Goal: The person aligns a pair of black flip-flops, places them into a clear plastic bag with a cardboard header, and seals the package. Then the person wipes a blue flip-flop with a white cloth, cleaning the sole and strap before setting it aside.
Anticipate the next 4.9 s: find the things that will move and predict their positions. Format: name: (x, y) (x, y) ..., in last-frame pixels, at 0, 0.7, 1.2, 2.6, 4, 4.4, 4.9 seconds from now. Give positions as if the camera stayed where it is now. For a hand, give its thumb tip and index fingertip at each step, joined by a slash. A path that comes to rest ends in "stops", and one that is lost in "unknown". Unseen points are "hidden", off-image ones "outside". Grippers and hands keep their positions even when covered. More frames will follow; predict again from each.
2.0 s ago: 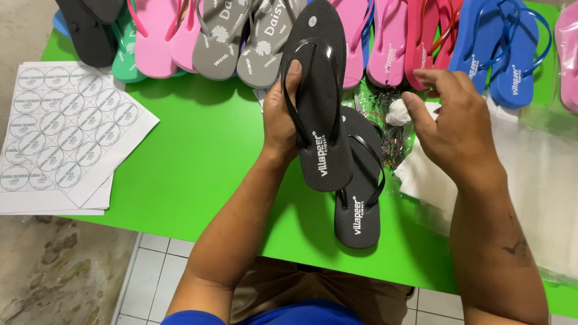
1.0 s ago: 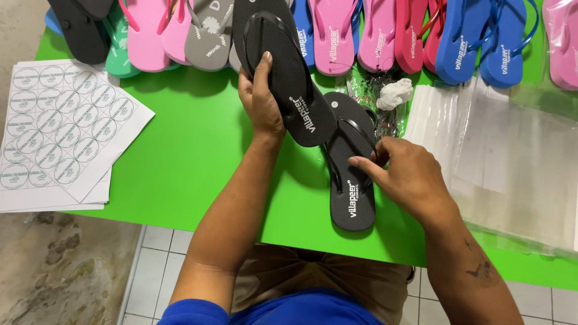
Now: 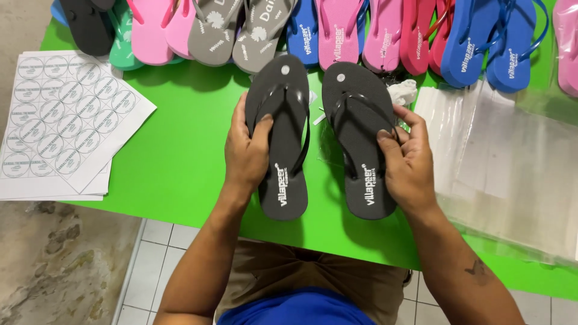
black flip-flop (left foot): (281, 135) (272, 158) (268, 150) stops
black flip-flop (right foot): (363, 138) (320, 150) (316, 138) stops
left hand: (272, 118)/(251, 92) (279, 149)/(240, 118) (271, 144)/(233, 103) (392, 183)/(394, 139) (398, 176)/(384, 129) stops
right hand: (378, 133)/(390, 104) (333, 151)/(347, 125) (324, 158)/(340, 123) (453, 104)/(444, 101) (381, 71)/(387, 76) (363, 83)/(374, 77) (368, 58)/(374, 59)

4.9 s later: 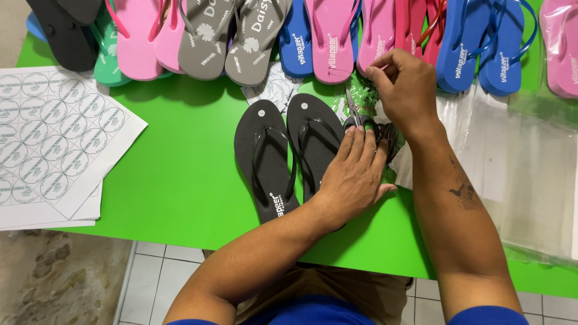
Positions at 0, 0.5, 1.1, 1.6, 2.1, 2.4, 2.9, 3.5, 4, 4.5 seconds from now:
thin black tag fastener: hidden (388, 56) (468, 20) (394, 104) (388, 136) (382, 133) (309, 152) (302, 155) (312, 153) (307, 150)
left hand: (399, 187)/(381, 139) (399, 187)/(382, 140) (405, 187)/(396, 141) (379, 130)/(368, 102) (388, 137)/(384, 131) (381, 137)/(373, 123) (290, 158)/(285, 142) (290, 156)/(286, 154) (298, 152)/(295, 149) (302, 155)/(300, 145)
right hand: (364, 69)/(371, 69) (390, 41)/(394, 45) (484, 2)/(491, 15) (393, 104)/(429, 56) (386, 134)/(406, 107) (386, 135)/(390, 134) (329, 149)/(334, 152) (318, 154)/(321, 153) (331, 151)/(334, 153) (318, 150)/(319, 144)

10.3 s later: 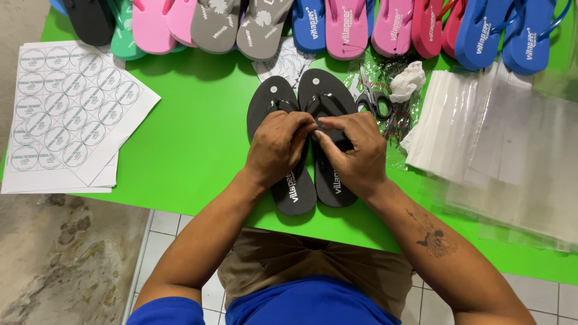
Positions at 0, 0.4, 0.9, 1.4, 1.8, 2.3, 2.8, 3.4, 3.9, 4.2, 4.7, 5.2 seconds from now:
black flip-flop (left foot): (283, 145) (283, 146) (271, 95) (259, 11) (260, 27) stops
black flip-flop (right foot): (330, 138) (332, 137) (332, 110) (319, 15) (309, 26) stops
clear plastic bag with white header: hidden hidden hidden hidden hidden hidden (552, 165) (557, 171) (551, 170) (551, 165) (431, 181) (425, 177)
left hand: (313, 124)/(312, 121) (328, 128)/(302, 88) (310, 99)/(301, 48) outside (300, 36)/outside (378, 150)/(383, 123) (370, 148)/(374, 130) (374, 143)/(379, 132) (375, 146)/(378, 136) (387, 150)/(389, 145) (377, 129)/(377, 134) (357, 134)/(372, 130)
right hand: (316, 130)/(319, 120) (347, 113)/(359, 99) (392, 118)/(391, 94) (377, 120)/(374, 102) (366, 125)/(359, 118) (409, 106)/(380, 112) (440, 192)/(497, 141) (495, 191)/(500, 191) (506, 179)/(505, 177) (491, 179)/(495, 188) (484, 202)/(541, 206) (488, 209)/(504, 219)

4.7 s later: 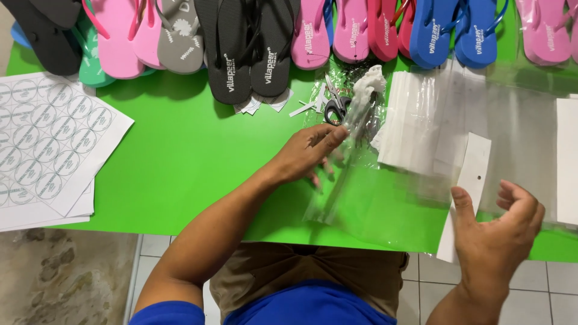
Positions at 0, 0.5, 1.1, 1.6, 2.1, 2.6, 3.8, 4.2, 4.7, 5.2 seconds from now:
black flip-flop (left foot): (225, 42) (225, 42) (225, 42) (225, 42) (225, 42) (225, 42) (229, 44) (228, 35) (246, 13) (287, 32)
black flip-flop (right foot): (272, 38) (272, 38) (272, 38) (272, 38) (272, 38) (272, 38) (272, 38) (281, 28) (344, 3) (386, 30)
clear plastic bag with white header: (402, 176) (398, 172) (271, 164) (245, 168) stops
left hand: (343, 132)/(349, 136) (327, 138)/(342, 133) (193, 140)/(169, 169) (185, 151)/(140, 139) (263, 167)/(253, 133) (197, 152)/(173, 125) (240, 77)/(213, 74) (243, 62)/(237, 73) (253, 61)/(251, 68) (319, 80)/(304, 70)
right hand: (455, 191)/(505, 189) (462, 197)/(477, 205) (357, 175)/(356, 188) (326, 147)/(343, 144) (259, 182)/(270, 141) (257, 183)/(272, 138) (297, 89)/(305, 74) (270, 66)/(280, 64) (324, 56)/(337, 53) (377, 87)/(376, 87)

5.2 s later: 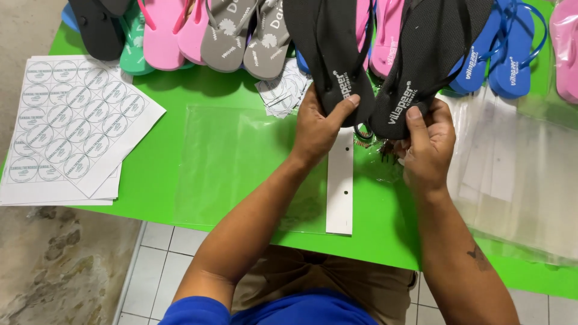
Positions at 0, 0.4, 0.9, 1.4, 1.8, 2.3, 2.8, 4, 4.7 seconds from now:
black flip-flop (left foot): (332, 45) (348, 44) (355, 44) (361, 46) (354, 43) (356, 44) (355, 42) (425, 68) (417, 69)
black flip-flop (right foot): (429, 54) (415, 60) (427, 58) (430, 58) (426, 58) (430, 57) (426, 58) (402, 138) (396, 138)
left hand: (359, 95)/(344, 83) (370, 112)/(348, 93) (375, 113)/(356, 100) (376, 119)/(363, 98) (370, 117)/(360, 96) (376, 117)/(358, 105) (370, 119)/(354, 105) (332, 77)/(335, 75) (299, 69)/(323, 76)
right hand: (416, 108)/(413, 108) (403, 109)/(402, 109) (411, 107)/(410, 108) (412, 106)/(411, 105) (404, 108)/(405, 106) (409, 104)/(408, 103) (409, 105)/(403, 105) (488, 90)/(482, 96) (479, 92)/(473, 99)

